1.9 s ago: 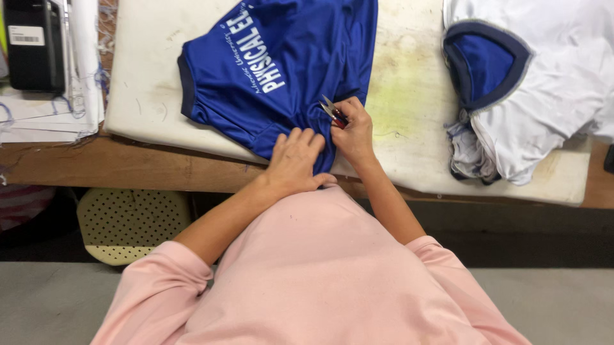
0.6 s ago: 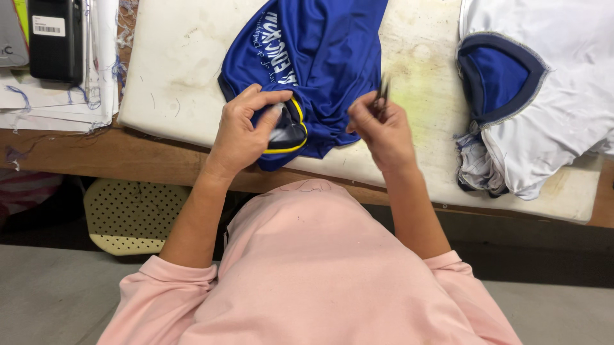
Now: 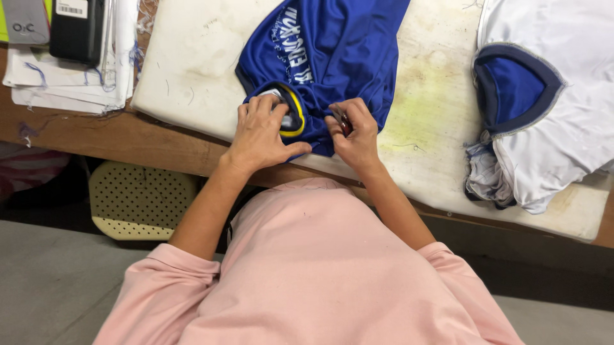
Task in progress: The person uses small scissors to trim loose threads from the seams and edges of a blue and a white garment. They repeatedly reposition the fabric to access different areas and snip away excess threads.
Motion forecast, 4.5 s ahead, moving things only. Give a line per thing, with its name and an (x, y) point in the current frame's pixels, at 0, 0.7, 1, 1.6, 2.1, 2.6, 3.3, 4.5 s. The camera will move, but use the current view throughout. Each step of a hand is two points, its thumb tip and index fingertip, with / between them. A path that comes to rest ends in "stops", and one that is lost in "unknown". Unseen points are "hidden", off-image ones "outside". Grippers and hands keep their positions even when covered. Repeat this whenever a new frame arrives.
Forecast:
blue printed sports shirt: (324, 67) (340, 86) (340, 82) (351, 82) (325, 79) (349, 99) (354, 104) (357, 120)
small thread snips: (342, 120) (394, 85) (321, 154) (411, 112) (434, 132) (486, 137) (359, 151) (478, 155)
left hand: (305, 143)/(286, 112) (287, 92)/(297, 84) (260, 84)/(283, 63) (286, 80)/(281, 61) (207, 36)/(189, 7) (225, 55)/(236, 70) (259, 74)/(255, 65) (256, 147)/(249, 137)
right hand: (329, 118)/(333, 109) (387, 91)/(387, 88) (314, 158)/(323, 142) (397, 112)/(407, 102) (418, 125)/(422, 121) (456, 145)/(463, 132) (358, 151)/(355, 137) (460, 156)/(469, 143)

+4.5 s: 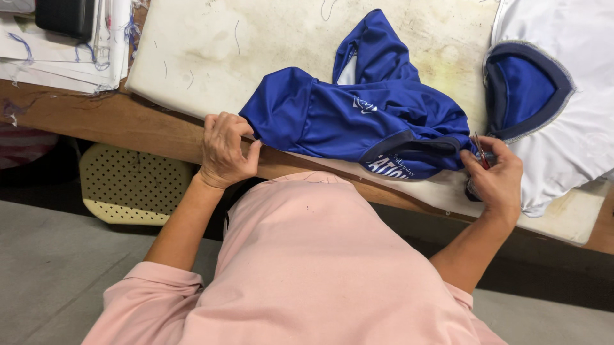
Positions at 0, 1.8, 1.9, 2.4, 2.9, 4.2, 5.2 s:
blue printed sports shirt: (360, 115) (359, 64) (358, 54) (350, 55) (355, 41) (354, 26) (360, 29)
small thread snips: (482, 153) (512, 99) (420, 139) (446, 130) (438, 94) (441, 62) (412, 105)
left hand: (256, 141)/(249, 131) (303, 40)/outside (323, 135)/(343, 93) outside (390, 125)/(399, 119) (372, 96)/(394, 83) (381, 84)/(391, 68)
right hand: (463, 154)/(473, 142) (498, 81)/(500, 87) (404, 141)/(413, 130) (436, 129)/(425, 139) (420, 92)/(414, 104) (429, 61)/(427, 63) (397, 104)/(418, 100)

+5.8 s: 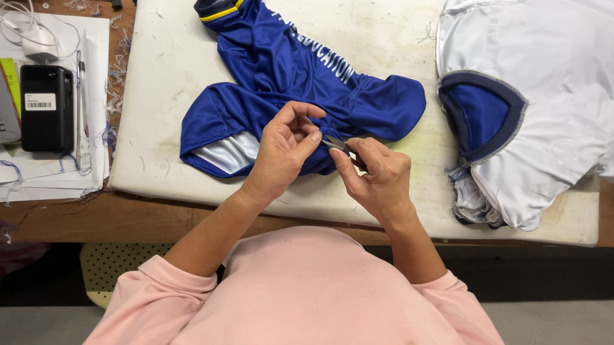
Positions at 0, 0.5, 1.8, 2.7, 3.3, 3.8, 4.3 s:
small thread snips: (343, 149) (347, 150) (353, 123) (345, 141) (355, 138) (352, 145) (362, 136)
left hand: (321, 135)/(323, 116) (322, 134)/(324, 115) (313, 144)/(330, 146) (318, 140)/(340, 128) (320, 137)/(340, 123) (321, 136)/(339, 117) (325, 146)/(338, 106)
right hand: (333, 149)/(346, 146) (335, 145)/(347, 146) (335, 120)/(343, 124) (341, 143)/(348, 150) (348, 141)/(355, 146) (342, 144)/(350, 146) (343, 137)/(347, 126)

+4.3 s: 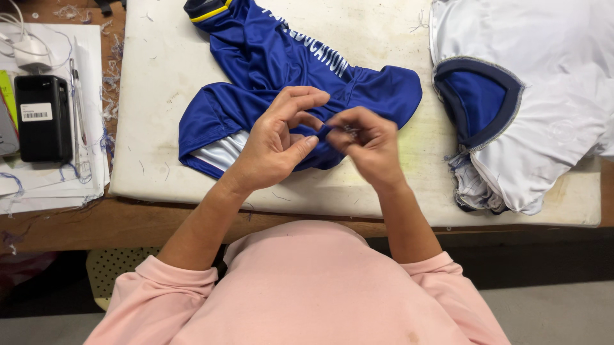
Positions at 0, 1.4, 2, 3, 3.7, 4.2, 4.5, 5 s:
blue printed sports shirt: (290, 84) (282, 92) (292, 104) (295, 13) (263, 63) (248, 42) (252, 47) outside
small thread snips: (353, 130) (335, 93) (400, 100) hidden (392, 180) (399, 178) (398, 182) (485, 169)
left hand: (315, 142)/(327, 102) (285, 136)/(280, 133) (256, 136)/(263, 102) (111, 32)/(108, 5) (335, 108)/(329, 98) (257, 73)/(254, 58) (263, 77)/(236, 50) (278, 18)/outside
right hand: (334, 132)/(338, 122) (312, 118)/(317, 111) (386, 86)/(384, 77) unknown

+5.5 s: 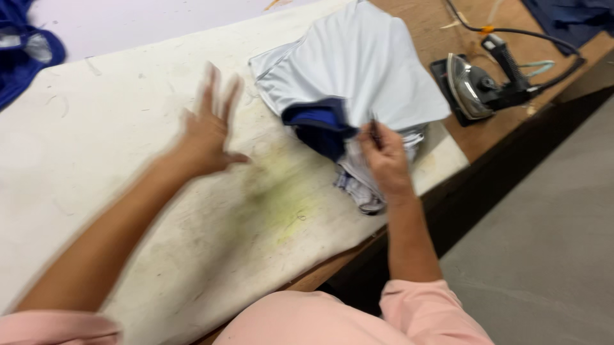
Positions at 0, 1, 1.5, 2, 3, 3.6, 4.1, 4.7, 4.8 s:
small thread snips: (375, 132) (358, 80) (273, 193) (202, 210) (211, 196) (199, 212) (195, 211) (223, 183) (233, 190)
white shirt with navy collar: (350, 86) (130, 109) (158, 187) (159, 193) (158, 195) (167, 190) (166, 191) (158, 206) (158, 206)
left hand: (242, 164)/(229, 80) (74, 254)/(82, 225) (172, 259)/(168, 251) (169, 221)/(166, 222) (183, 217)/(176, 214) (176, 210)/(176, 211) (176, 208)/(177, 209) (19, 257)/(18, 278) outside
right hand: (349, 133)/(347, 141) (336, 60)/(322, 70) (260, 201)/(263, 200) (198, 218)/(197, 209) (203, 201)/(208, 198) (195, 218)/(203, 216) (188, 217)/(199, 213) (212, 186)/(218, 182) (229, 196)/(234, 188)

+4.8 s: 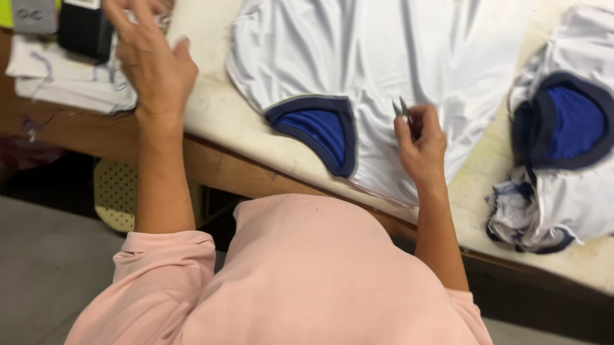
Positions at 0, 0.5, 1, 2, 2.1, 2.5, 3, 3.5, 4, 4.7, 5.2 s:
small thread snips: (406, 116) (367, 134) (359, 118) (376, 176) (373, 168) (380, 150) (420, 124) (395, 150) (395, 163) (457, 154) (371, 106)
white shirt with navy collar: (379, 77) (367, 75) (373, 70) (368, 82) (366, 82) (374, 79) (374, 77) (376, 78) (371, 79) (384, 73) (380, 74)
left hand: (194, 32)/(175, 20) (304, 97)/(307, 93) (320, 89)/(321, 92) (345, 174)/(342, 161) (352, 165)/(351, 150) (364, 144)/(375, 130) (359, 155)/(374, 155) (363, 141)/(381, 133) (251, 65)/(274, 17) (293, 124)/(297, 121) (319, 112)/(318, 109)
right hand: (398, 118)/(407, 115) (358, 137)/(366, 135) (345, 122)/(356, 122) (365, 189)/(375, 170) (372, 176)/(376, 171) (372, 156)/(382, 149) (408, 131)/(404, 141) (382, 145)/(389, 156) (366, 176)/(391, 152) (449, 151)/(453, 141) (368, 107)/(367, 105)

